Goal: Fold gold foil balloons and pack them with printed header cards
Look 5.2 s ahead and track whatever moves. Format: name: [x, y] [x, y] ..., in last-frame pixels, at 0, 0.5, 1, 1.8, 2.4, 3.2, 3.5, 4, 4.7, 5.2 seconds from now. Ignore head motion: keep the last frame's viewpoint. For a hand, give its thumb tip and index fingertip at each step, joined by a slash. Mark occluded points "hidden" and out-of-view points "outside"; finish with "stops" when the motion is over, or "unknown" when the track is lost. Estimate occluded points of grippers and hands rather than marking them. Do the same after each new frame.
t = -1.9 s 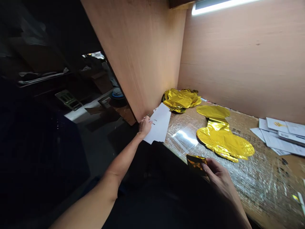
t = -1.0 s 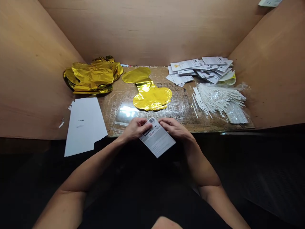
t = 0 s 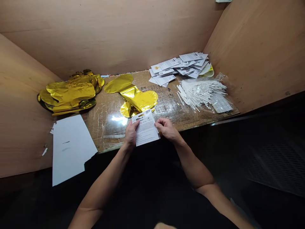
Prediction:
printed header card: [145, 128] [132, 136] [128, 140] [118, 156] [128, 146] [154, 129] [169, 128] [171, 128] [165, 115] [166, 118]
clear plastic bag: [115, 125] [115, 125] [115, 128] [124, 135] [133, 134] [158, 128] [168, 128] [170, 128] [167, 114] [168, 116]
left hand: [140, 120]/[140, 117] [141, 126]/[138, 123] [104, 128]/[95, 131] [120, 124]/[125, 126] [128, 128]/[132, 126] [162, 133]/[162, 132] [165, 137]/[162, 124] [168, 144]/[171, 136] [166, 123]/[166, 125] [165, 125]/[167, 127]
right hand: [153, 124]/[159, 128] [150, 129]/[152, 127] [150, 132]/[147, 133] [142, 138]/[147, 143] [149, 135]/[152, 141] [165, 140]/[166, 138] [172, 137]/[173, 146] [171, 138]/[172, 145] [167, 130]/[164, 132] [169, 130]/[167, 131]

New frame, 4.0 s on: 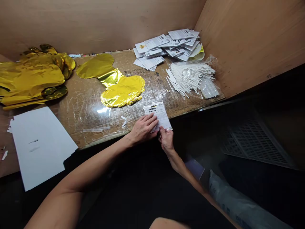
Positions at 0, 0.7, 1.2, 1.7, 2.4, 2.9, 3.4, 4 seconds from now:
printed header card: [158, 116] [152, 103] [153, 105] [153, 106] [150, 117] [189, 14] stops
gold foil balloon: [117, 83] [117, 83] [117, 83] [117, 83] [117, 83] [116, 84] [111, 75] hidden
clear plastic bag: [158, 116] [155, 102] [155, 104] [155, 105] [153, 116] outside hidden hidden
left hand: [157, 133]/[160, 125] [154, 112]/[155, 114] [154, 114]/[155, 115] [152, 114]/[156, 115] [150, 120]/[153, 119] [123, 95]/[119, 97] [109, 70]/[103, 72] unknown
right hand: [160, 127]/[161, 134] [156, 119]/[153, 121] [157, 119]/[156, 120] [170, 120]/[170, 122] [160, 117]/[164, 116] [148, 81]/[152, 85] [145, 98]/[146, 103] [146, 98]/[146, 102]

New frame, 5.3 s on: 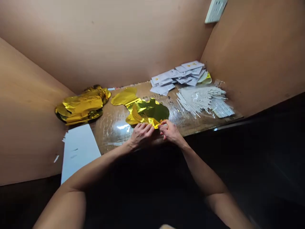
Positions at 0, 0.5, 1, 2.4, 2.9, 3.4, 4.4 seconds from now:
gold foil balloon: [149, 114] [157, 128] [157, 129] [151, 151] [150, 151] [132, 153] [117, 157]
printed header card: hidden hidden hidden [80, 154] [80, 154] [80, 154] [107, 139]
left hand: [150, 131]/[154, 130] [155, 148]/[159, 146] [152, 131]/[151, 132] [146, 144]/[149, 145] [145, 149]/[147, 148] [116, 216]/[118, 204] [104, 154]/[117, 147]
right hand: [158, 126]/[160, 126] [163, 148]/[161, 144] [164, 130]/[165, 135] [155, 139]/[157, 140] [155, 146]/[154, 147] [143, 146]/[145, 148] [125, 148]/[132, 150]

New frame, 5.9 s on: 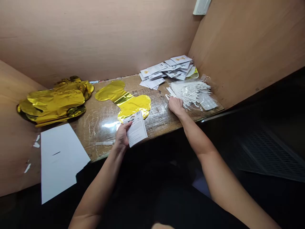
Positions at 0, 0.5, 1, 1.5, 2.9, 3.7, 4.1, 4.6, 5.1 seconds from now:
printed header card: [136, 129] [134, 129] [136, 135] [136, 140] [137, 142] [139, 137] [159, 131] [162, 123] [160, 115]
white plastic straw: [168, 97] [147, 108] hidden hidden hidden hidden hidden hidden hidden
clear plastic bag: hidden [106, 132] [106, 132] [106, 134] [132, 136] [140, 137] [159, 130] [162, 124] [160, 115]
left hand: [132, 122]/[131, 119] [128, 123]/[130, 121] [131, 127]/[129, 125] [93, 130]/[82, 132] [127, 136]/[123, 126] [140, 132]/[138, 130] [160, 147]/[162, 134] [162, 134]/[162, 131] [160, 124]/[160, 126]
right hand: [170, 101]/[171, 100] [151, 111]/[154, 115] [140, 128]/[140, 132] [141, 137]/[139, 137] [142, 138]/[143, 141] [148, 141]/[153, 142] [165, 138]/[165, 141] [166, 137]/[167, 144] [163, 133]/[160, 134]

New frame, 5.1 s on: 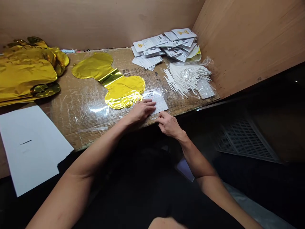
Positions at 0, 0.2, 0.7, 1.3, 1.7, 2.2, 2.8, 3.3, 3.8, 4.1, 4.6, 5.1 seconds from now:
printed header card: [155, 102] [155, 101] [155, 111] [170, 28] [168, 35] stops
gold foil balloon: [117, 83] [117, 83] [117, 83] [117, 85] [114, 75] [89, 56] [103, 61] [140, 109] [142, 118] [137, 112] [139, 133] [128, 130]
clear plastic bag: [155, 102] [155, 101] [155, 111] [170, 26] hidden hidden hidden hidden hidden hidden hidden hidden
left hand: [154, 112]/[154, 114] [153, 111]/[157, 111] [152, 127]/[151, 124] [126, 100]/[120, 98] [113, 77]/[107, 81] [92, 60]/[90, 60] [102, 66]/[106, 70] [136, 125]/[138, 124] [140, 131]/[146, 125] [121, 116]/[119, 113] [131, 128]/[134, 125] [126, 135]/[125, 127]
right hand: [157, 120]/[154, 122] [153, 117]/[152, 119] [162, 123]/[164, 125] [172, 53]/[174, 55] [149, 93]/[150, 96] [149, 93]/[149, 95] [147, 93]/[148, 90] [147, 123]/[144, 124] [148, 126]/[146, 119] [141, 112]/[146, 114] [139, 125]/[139, 124] [131, 129]/[128, 126]

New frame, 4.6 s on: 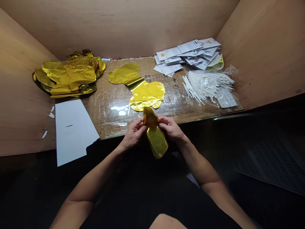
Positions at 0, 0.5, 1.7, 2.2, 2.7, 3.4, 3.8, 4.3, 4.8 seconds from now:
gold foil balloon: [154, 132] [143, 128] [113, 135] hidden hidden hidden hidden hidden hidden
printed header card: [74, 129] [74, 129] [84, 113] [154, 137] [153, 121] [143, 115] [142, 118] [150, 124] [143, 130]
white plastic straw: hidden hidden hidden hidden hidden [184, 86] [161, 120] hidden hidden
clear plastic bag: hidden hidden hidden hidden hidden [115, 115] [115, 115] [115, 115] [105, 115]
left hand: [149, 126]/[151, 124] [144, 131]/[143, 124] [81, 128]/[84, 125] [146, 125]/[144, 129] [153, 111]/[148, 107] [141, 107]/[140, 106] [139, 108]/[138, 107] [116, 112]/[106, 111] [107, 113]/[97, 113]
right hand: [156, 125]/[156, 123] [149, 127]/[146, 124] [123, 130]/[126, 131] [150, 129]/[152, 130] [169, 102]/[168, 107] [187, 93]/[188, 91] [152, 116]/[157, 120] [154, 121]/[151, 120] [148, 126]/[143, 125]

